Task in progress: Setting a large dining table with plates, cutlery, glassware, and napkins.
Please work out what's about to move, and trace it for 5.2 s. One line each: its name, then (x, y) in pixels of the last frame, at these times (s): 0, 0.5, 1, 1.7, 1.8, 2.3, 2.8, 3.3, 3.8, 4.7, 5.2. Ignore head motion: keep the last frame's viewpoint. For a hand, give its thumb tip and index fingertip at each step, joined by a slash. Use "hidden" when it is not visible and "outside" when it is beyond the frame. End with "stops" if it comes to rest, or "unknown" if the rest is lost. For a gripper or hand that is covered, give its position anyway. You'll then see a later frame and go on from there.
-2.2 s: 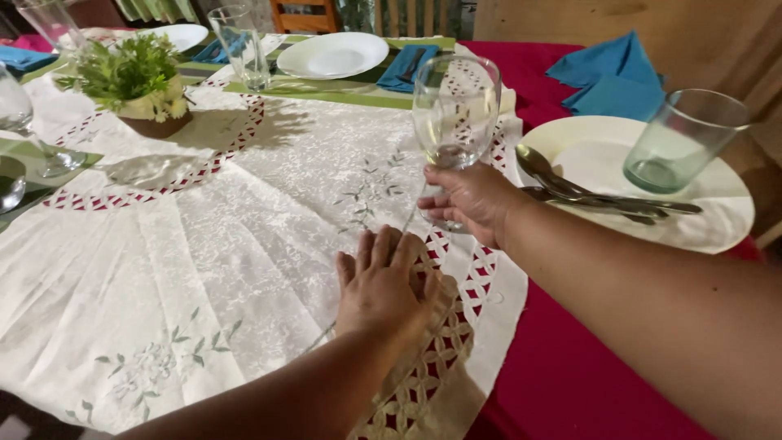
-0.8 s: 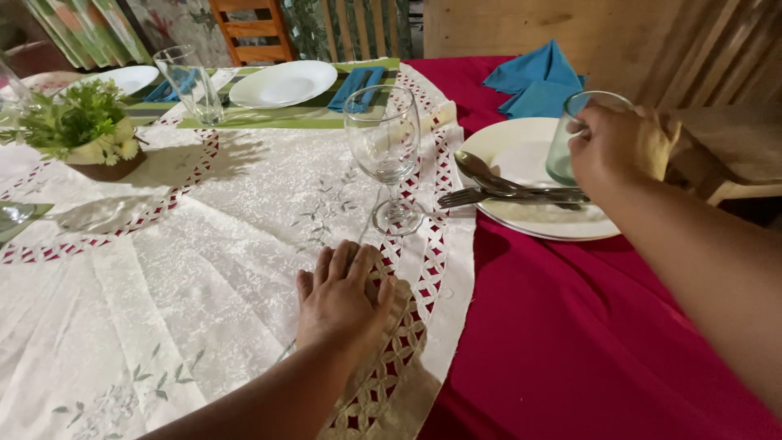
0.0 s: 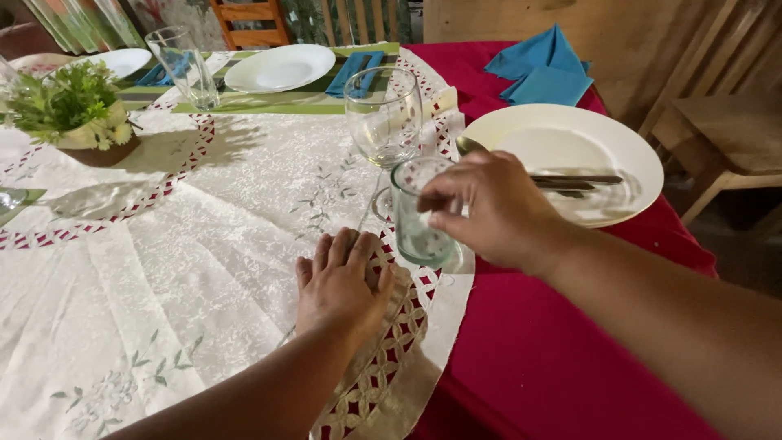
bunch of metal cutlery: (556, 182) (556, 182) (518, 178) (610, 166) (623, 166) (645, 180) (647, 196) (640, 204) (647, 201) (669, 223) (725, 227)
wide-rimmed white dinner plate: (562, 163) (562, 163) (562, 163) (562, 163) (562, 163) (562, 163) (562, 163) (549, 163) (553, 163) (556, 169) (594, 153)
right hand: (433, 221)/(428, 203) (442, 181)/(442, 156) (528, 195)/(529, 169) (576, 167)/(592, 172) (587, 170)/(607, 172) (600, 194)/(666, 179) (609, 200)/(646, 215) (596, 195)/(638, 216) (595, 195)/(629, 211) (625, 207)/(649, 221) (683, 198)/(697, 208)

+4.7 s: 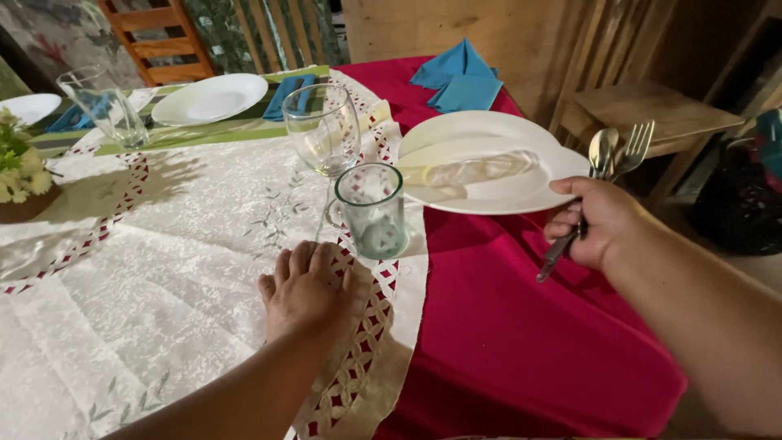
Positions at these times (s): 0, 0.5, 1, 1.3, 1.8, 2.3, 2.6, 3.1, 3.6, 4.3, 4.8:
bunch of metal cutlery: (591, 196) (633, 191) (583, 199) (506, 212) (218, 277) (227, 309) (234, 301) (244, 302) (257, 285) (118, 302) (86, 337)
wide-rimmed white dinner plate: (491, 160) (519, 140) (420, 168) (317, 232) (78, 325) (73, 336) (75, 328) (76, 325) (91, 316) (58, 335) (58, 335)
left hand: (353, 273)/(327, 246) (343, 278)/(328, 245) (214, 157)/(319, 164) (156, 224)/(236, 224) outside/(47, 312) outside/(19, 306) outside/(17, 304) outside outside (57, 322)/(28, 284) (42, 307)/(86, 308)
right hand: (555, 187)/(576, 196) (597, 171)/(609, 178) (553, 166)/(548, 174) (462, 194)/(455, 204) (180, 294)/(207, 310) (213, 323)/(231, 335) (219, 315)/(234, 321) (223, 301)/(239, 312) (237, 276)/(241, 285) (103, 279)/(96, 287) (84, 312)/(75, 320)

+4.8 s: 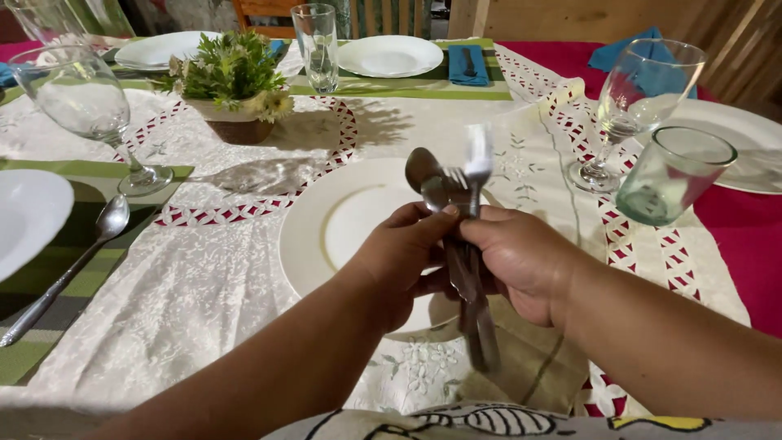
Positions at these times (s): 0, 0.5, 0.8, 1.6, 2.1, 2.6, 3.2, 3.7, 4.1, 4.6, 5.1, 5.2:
bunch of metal cutlery: (462, 244) (468, 247) (471, 247) (462, 259) (564, 252) (591, 240) (580, 263) (557, 242) (548, 228) (780, 252) outside outside
left hand: (451, 208)/(456, 219) (446, 228)/(449, 225) (462, 209)/(436, 212) (421, 199)/(431, 198) (504, 226)/(496, 226) outside outside outside (771, 272)/(745, 217) (775, 255)/(714, 215) (775, 293)/(722, 261) outside/(728, 251)
right hand: (457, 222)/(437, 229) (455, 222)/(442, 240) (453, 231)/(438, 237) (444, 252)/(428, 223) (539, 236)/(533, 217) (578, 256)/(573, 254) (582, 268)/(559, 256) (572, 258)/(545, 245) (612, 264)/(586, 260) (780, 259)/(742, 259) outside/(781, 211) (772, 182)/(759, 186)

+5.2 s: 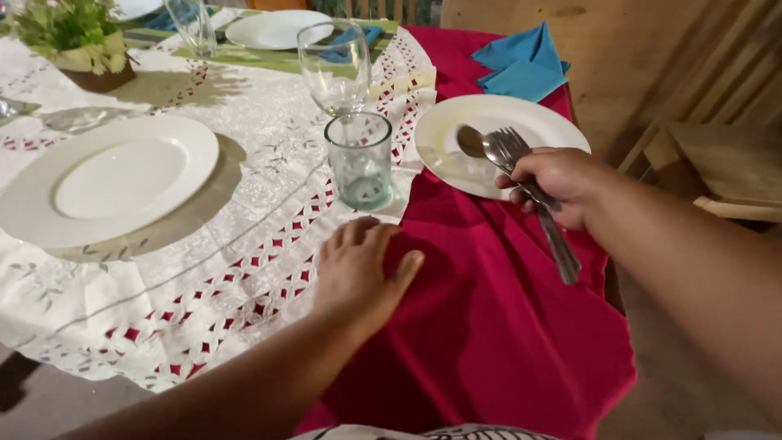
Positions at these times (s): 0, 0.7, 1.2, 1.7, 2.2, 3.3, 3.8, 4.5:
bunch of metal cutlery: (529, 193) (559, 184) (565, 161) (535, 154) (539, 157) (566, 138) (562, 111) (562, 111)
left hand: (419, 260)/(394, 228) (522, 223)/(490, 177) (546, 230)/(503, 177) (561, 224)/(505, 172) (564, 222)/(503, 175) (530, 165)/(494, 178) (525, 170)/(488, 174) (513, 145)/(485, 144)
right hand: (513, 176)/(504, 179) (516, 169)/(510, 171) (524, 157)/(513, 156) (493, 144)/(486, 146) (495, 157)/(488, 159) (518, 136)/(512, 147) (507, 103)/(493, 113) (512, 111)/(479, 86)

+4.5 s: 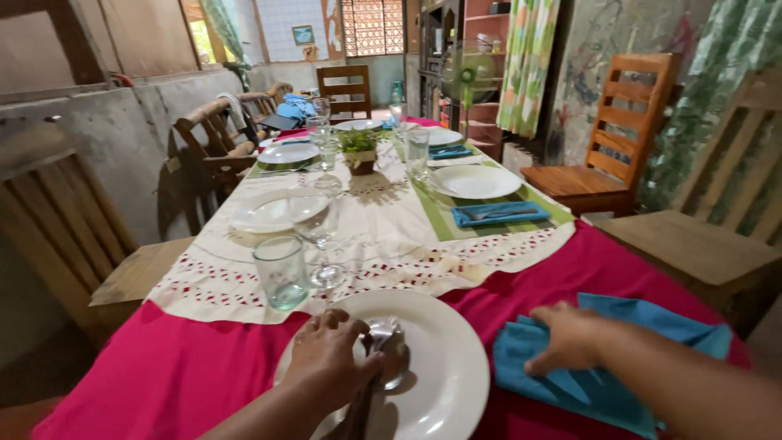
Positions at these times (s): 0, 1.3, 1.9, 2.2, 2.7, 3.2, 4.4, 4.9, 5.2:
blue cloth napkin: (660, 328) (660, 328) (525, 289) (462, 319) (349, 345) (160, 394) (194, 366) (174, 376) (186, 378)
left hand: (378, 358)/(363, 330) (430, 359)/(407, 324) (482, 329)/(450, 287) (440, 302)/(452, 309) (383, 316)/(396, 316) (291, 349)/(314, 341) (231, 343)/(247, 351) (189, 372)/(238, 383) (210, 379)/(239, 386)
right hand: (529, 365)/(533, 306) (597, 329)/(606, 285) (486, 237)/(480, 224) (444, 246)/(435, 241) (339, 312)/(371, 260) (188, 378)/(267, 299) (309, 307)/(304, 312) (333, 336)/(336, 333) (340, 349)/(341, 335)

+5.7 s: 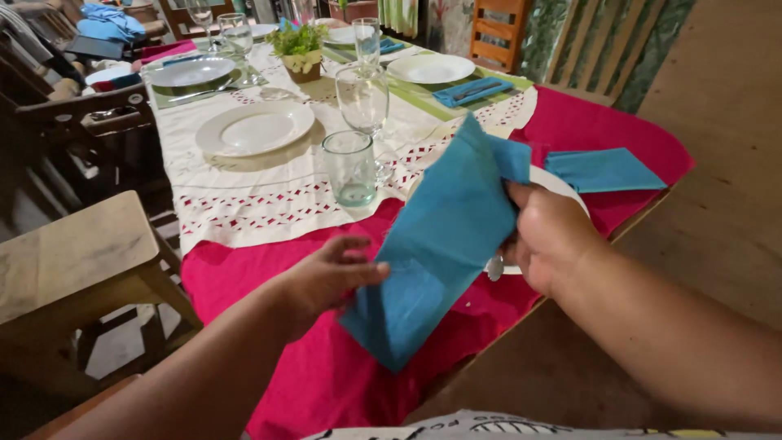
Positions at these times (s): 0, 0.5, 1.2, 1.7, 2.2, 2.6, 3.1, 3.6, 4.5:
blue cloth napkin: (440, 238) (405, 242) (370, 255) (298, 241) (276, 173) (264, 212) (277, 229) (281, 207) (262, 130)
left hand: (386, 272)/(373, 247) (378, 258)/(409, 246) (312, 229)/(317, 215) (293, 229)/(308, 222) (241, 108)/(254, 105) (256, 151)/(268, 158) (266, 173)/(272, 175) (266, 157)/(275, 172) (235, 80)/(267, 99)
right hand: (507, 180)/(483, 182) (469, 161)/(442, 162) (476, 246)/(514, 235) (295, 259)/(310, 214) (298, 205)/(314, 198) (277, 225)/(291, 226) (294, 245)/(314, 244) (298, 200)/(313, 204) (286, 117)/(304, 133)

